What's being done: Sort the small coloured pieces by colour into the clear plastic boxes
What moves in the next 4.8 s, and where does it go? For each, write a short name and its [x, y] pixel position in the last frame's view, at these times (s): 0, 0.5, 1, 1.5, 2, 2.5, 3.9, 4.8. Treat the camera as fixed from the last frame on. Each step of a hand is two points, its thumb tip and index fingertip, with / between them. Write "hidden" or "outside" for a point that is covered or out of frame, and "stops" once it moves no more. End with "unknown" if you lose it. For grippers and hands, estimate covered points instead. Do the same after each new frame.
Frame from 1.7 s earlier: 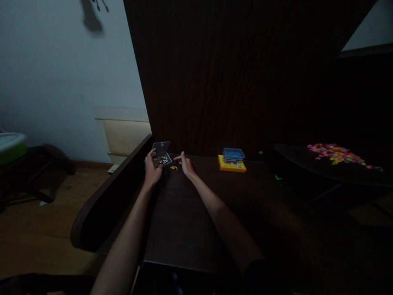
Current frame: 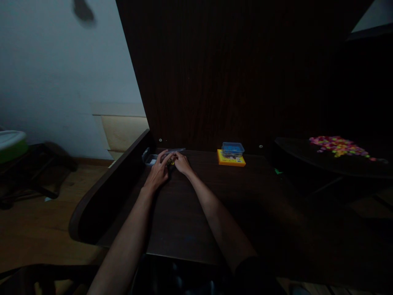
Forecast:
clear plastic hinged box: [171, 156] [174, 155] [175, 155] [171, 154] [168, 154] [169, 152] [171, 151] [166, 147]
left hand: [165, 167]/[174, 153] [166, 169]/[177, 155] [166, 171]/[178, 156] [164, 168]/[172, 152] [163, 166]/[168, 151] [164, 165]/[169, 151] [163, 162]/[169, 151] [168, 155]/[161, 150]

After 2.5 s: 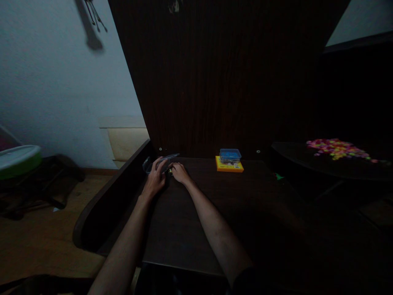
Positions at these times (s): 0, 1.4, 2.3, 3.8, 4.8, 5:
left hand: [164, 173]/[168, 159] [163, 170]/[168, 160] [167, 163]/[160, 159] [164, 168]/[160, 167] [161, 174]/[165, 167] [168, 165]/[168, 163]
right hand: [172, 168]/[166, 168] [172, 167]/[167, 165] [172, 163]/[169, 157] [167, 169]/[166, 164] [194, 178]/[190, 170] [217, 167]/[213, 158]

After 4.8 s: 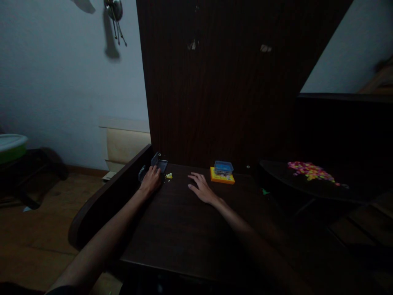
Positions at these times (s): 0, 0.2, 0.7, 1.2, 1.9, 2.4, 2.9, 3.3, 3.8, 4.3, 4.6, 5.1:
clear plastic hinged box: [223, 166] [223, 166] [221, 166] [221, 167] [216, 170] [205, 203] [203, 209] [202, 208] [195, 214] [193, 212] [193, 212] [189, 203]
small blue pieces: [223, 168] [223, 168] [221, 168] [220, 168] [216, 171] [204, 205] [201, 210] [201, 209] [194, 216] [191, 213] [192, 214] [189, 207]
left hand: [159, 178]/[162, 172] [166, 170]/[166, 169] [162, 169]/[159, 171] [156, 184]/[160, 177] [175, 183]/[167, 172] [176, 176]/[176, 176] [168, 165]/[175, 171] [176, 179]/[179, 172] [192, 226]/[193, 191] [194, 225]/[197, 198] [195, 226]/[196, 194] [188, 214]/[189, 188]
right hand: [190, 185]/[187, 177] [212, 176]/[209, 168] [225, 173]/[223, 165] [225, 172]/[222, 166] [225, 176]/[217, 170] [218, 211]/[206, 204] [209, 219]/[202, 211] [207, 217]/[199, 199] [200, 225]/[195, 209] [197, 224]/[194, 208] [197, 220]/[193, 204] [195, 176]/[191, 179]

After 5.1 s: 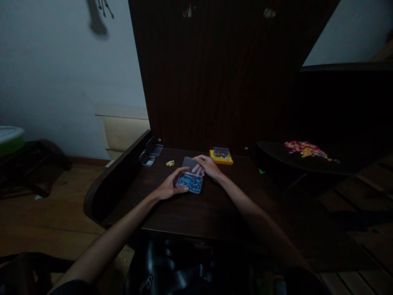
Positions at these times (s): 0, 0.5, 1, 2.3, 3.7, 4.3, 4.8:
clear plastic hinged box: [190, 180] [162, 160] [159, 156] [169, 156] [174, 157] [167, 152] [168, 153]
small blue pieces: [190, 184] [164, 163] [161, 159] [168, 162] hidden [170, 166] [170, 166]
left hand: [189, 190]/[189, 168] [164, 168]/[159, 153] [161, 165]/[159, 150] [162, 171]/[170, 156] [159, 170]/[175, 158] [160, 166]/[167, 151] [161, 166]/[169, 152]
right hand: [195, 157]/[191, 161] [184, 149]/[175, 156] [173, 153]/[167, 157] [169, 157]/[165, 158] [166, 163]/[162, 157] [168, 162]/[165, 157] [171, 162]/[166, 157]

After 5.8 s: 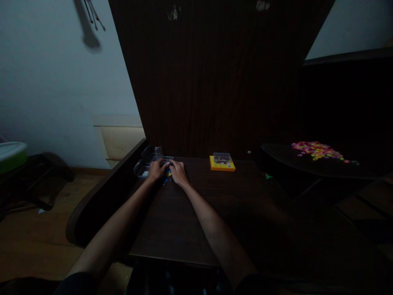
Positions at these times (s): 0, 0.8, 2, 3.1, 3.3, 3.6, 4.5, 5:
left hand: [169, 163]/[167, 161] [169, 167]/[165, 164] [155, 167]/[158, 164] [176, 179]/[174, 170] [175, 179]/[172, 171] [174, 178]/[170, 171] [176, 174]/[177, 170] [175, 174]/[173, 165]
right hand: [171, 166]/[167, 160] [167, 167]/[166, 164] [168, 168]/[167, 164] [174, 165]/[171, 165] [170, 166]/[169, 165] [166, 164]/[165, 164] [218, 154]/[214, 151] [223, 163]/[221, 155]

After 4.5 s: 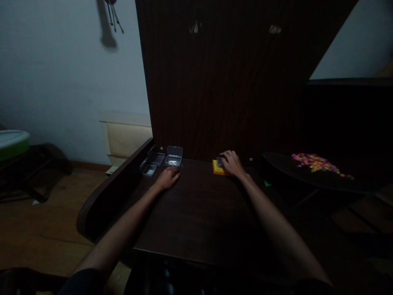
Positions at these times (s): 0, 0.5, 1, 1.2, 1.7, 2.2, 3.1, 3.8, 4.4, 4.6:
clear plastic box with dark pieces: [222, 162] [223, 163] [221, 164] [212, 168] [200, 189] [197, 193] [195, 196] [195, 192] stops
left hand: [179, 174]/[181, 171] [179, 174]/[178, 165] [178, 172]/[171, 162] [179, 172]/[172, 163] [180, 181]/[179, 167] [181, 176]/[180, 172] [197, 206]/[200, 184] [198, 202]/[198, 185] stops
right hand: [222, 159]/[218, 156] [226, 168]/[224, 160] [222, 169]/[221, 163] [214, 174]/[213, 166] [203, 197]/[198, 185] [200, 202]/[195, 190] [201, 203]/[197, 191] [200, 201]/[197, 191] [200, 199]/[197, 191] [200, 197]/[197, 191]

